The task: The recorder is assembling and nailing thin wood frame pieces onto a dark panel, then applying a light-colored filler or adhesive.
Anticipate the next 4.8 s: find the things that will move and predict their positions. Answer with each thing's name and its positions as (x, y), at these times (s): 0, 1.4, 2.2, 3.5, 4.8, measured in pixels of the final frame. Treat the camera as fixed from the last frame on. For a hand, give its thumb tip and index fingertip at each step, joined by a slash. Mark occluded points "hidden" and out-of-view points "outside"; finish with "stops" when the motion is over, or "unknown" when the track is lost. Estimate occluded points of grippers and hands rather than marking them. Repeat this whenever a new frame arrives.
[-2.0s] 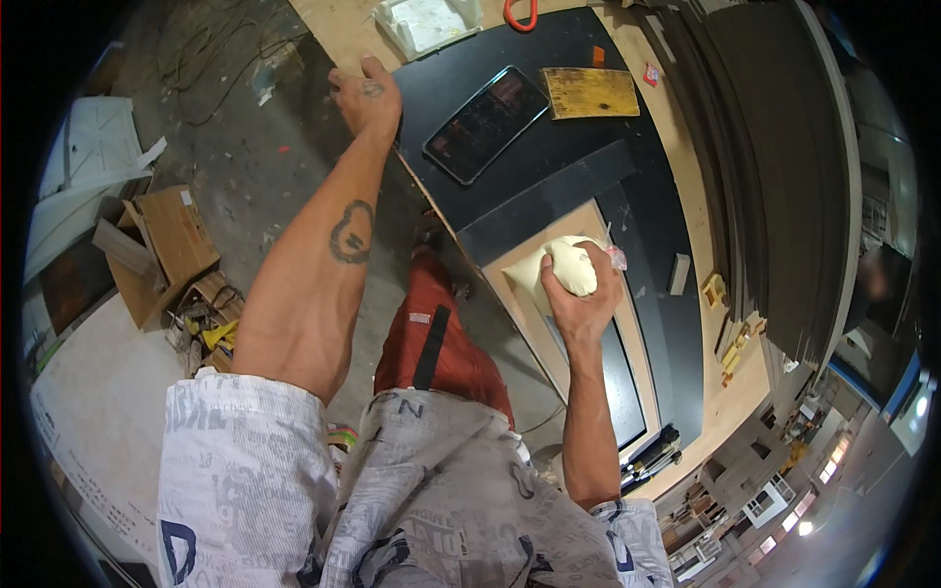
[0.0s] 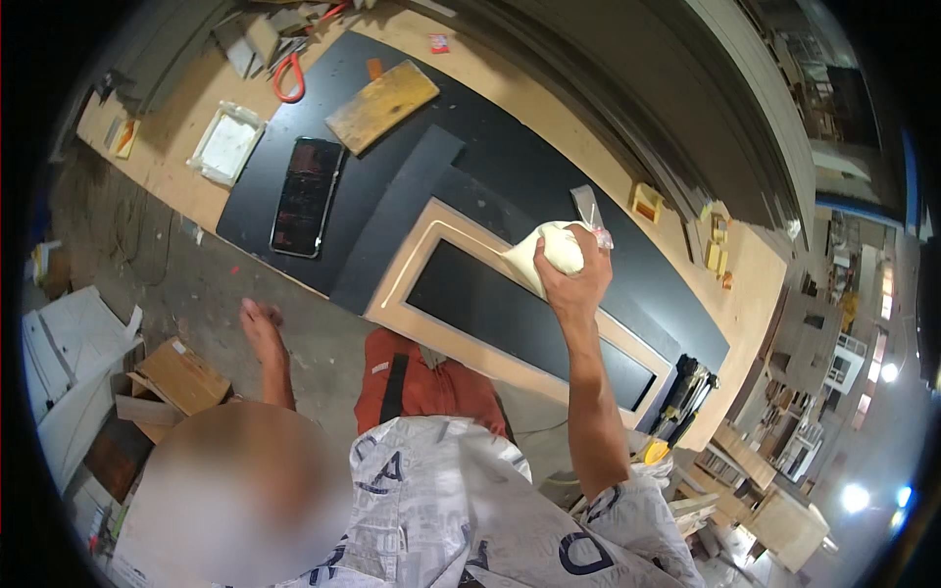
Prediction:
cream-colored glue piping bag: (551, 251) (661, 352) (684, 375) (649, 430) (568, 380)
left hand: (247, 299)/(263, 305) (371, 411)/(366, 407) (366, 416)/(355, 410) (357, 380)/(348, 373) (308, 412)/(310, 410)
right hand: (544, 245)/(568, 231) (660, 347)/(676, 338) (682, 372)/(699, 367) (645, 426)/(664, 421) (565, 372)/(584, 361)

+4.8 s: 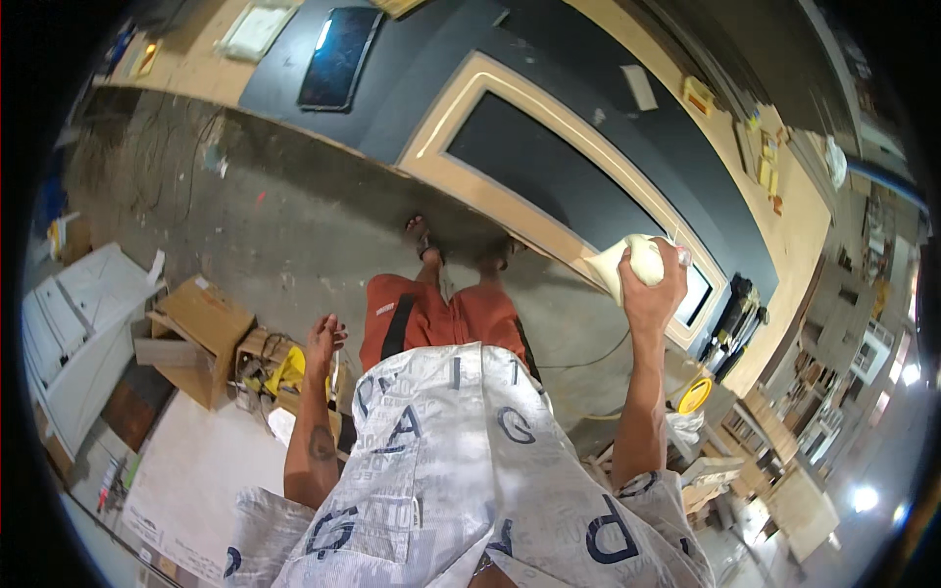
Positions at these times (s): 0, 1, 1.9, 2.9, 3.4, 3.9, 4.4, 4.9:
cream-colored glue piping bag: (631, 263) (500, 151) (549, 92) (275, 43) (268, 23) stops
left hand: (332, 315)/(335, 316) (345, 344)/(351, 343) (330, 337)/(340, 338) (257, 15)/(271, 12) (253, 13)/(260, 17) (264, 37)/(271, 24) (272, 33)/(278, 19) (273, 30)/(278, 21)
right hand: (628, 253)/(649, 241) (497, 141)/(516, 116) (557, 67)/(584, 58) outside/(273, 7) outside/(290, 10) (295, 36)/(307, 17) (283, 33)/(300, 14) (284, 30)/(300, 18)

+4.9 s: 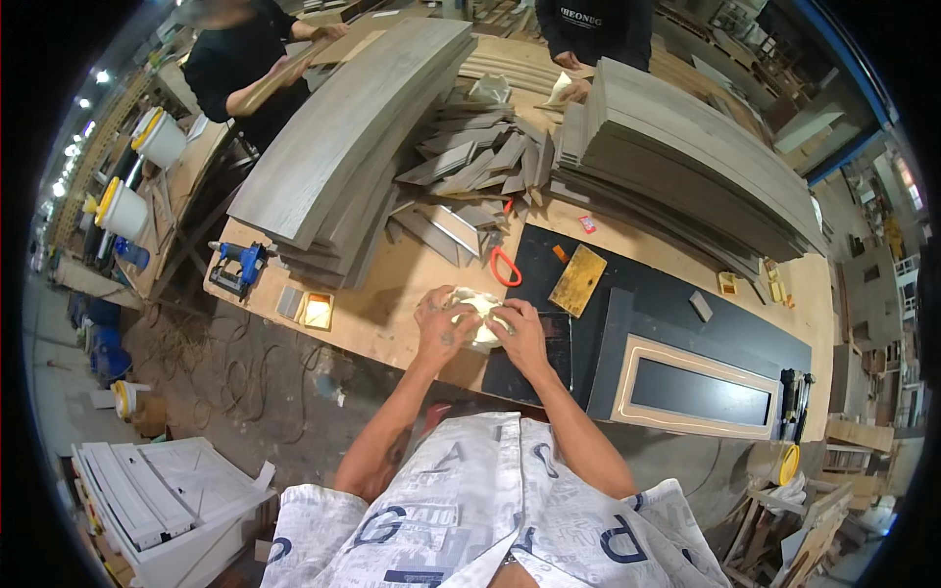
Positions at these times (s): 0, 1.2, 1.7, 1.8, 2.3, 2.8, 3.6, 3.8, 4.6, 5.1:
long gray wood-grain panel: (716, 135) (716, 135) (716, 135) (716, 135) (716, 135) (716, 135) (752, 188) (761, 252) (749, 399) (732, 396)
left hand: (479, 323)/(472, 311) (479, 324)/(478, 315) (480, 325)/(480, 312) (478, 326)/(478, 314) (466, 323)/(465, 313) (391, 362)/(389, 362) (559, 438)/(556, 432) (634, 394)/(626, 384) (716, 426)/(709, 409) (661, 414)/(660, 411)
right hand: (491, 325)/(497, 312) (492, 324)/(494, 317) (491, 326)/(495, 316) (491, 327)/(495, 316) (513, 321)/(517, 313) (769, 253)/(757, 258) (773, 234)/(760, 230) (780, 298)/(772, 285) (789, 441)/(783, 433) (779, 426)/(775, 416)

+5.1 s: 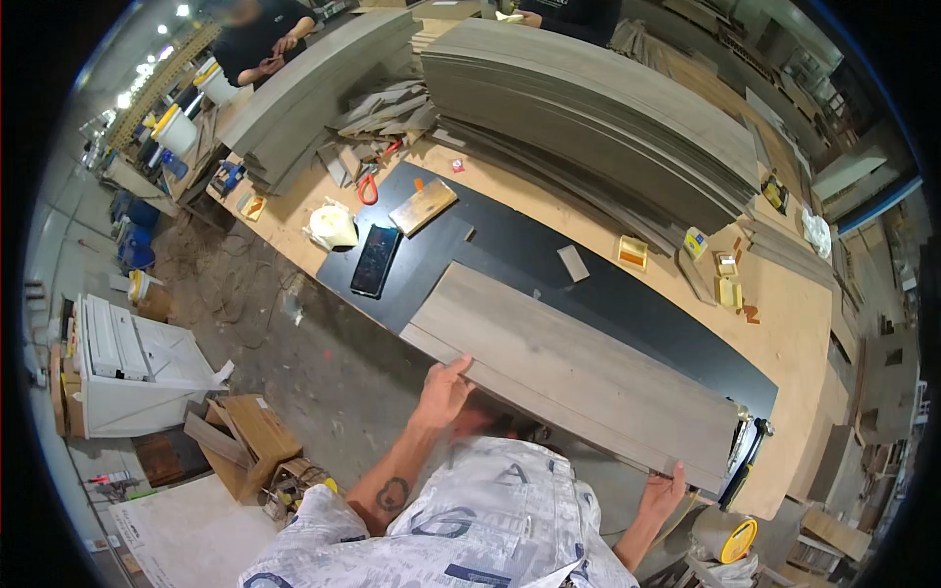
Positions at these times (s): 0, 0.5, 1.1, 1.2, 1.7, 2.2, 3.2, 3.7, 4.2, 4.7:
long gray wood-grain panel: (573, 375) (563, 370) (579, 388) (579, 388) (576, 386) (559, 374) (553, 366) (566, 379) (568, 368) (571, 378)
left hand: (465, 358)/(470, 356) (462, 350)/(464, 351) (442, 346)/(445, 339) (442, 347)/(445, 340) (442, 348)/(446, 341) (452, 368)/(464, 369) (460, 361)/(462, 372) (471, 363)/(476, 372) (453, 302)/(433, 289) (459, 301)/(442, 303)
right hand: (681, 465)/(682, 452) (668, 464)/(670, 452) (646, 470)/(647, 465) (644, 471)/(644, 465) (645, 465)/(644, 460) (646, 461)/(626, 470) (702, 452)/(698, 450) (692, 441)/(698, 435) (696, 423)/(705, 422) (695, 425)/(701, 430)

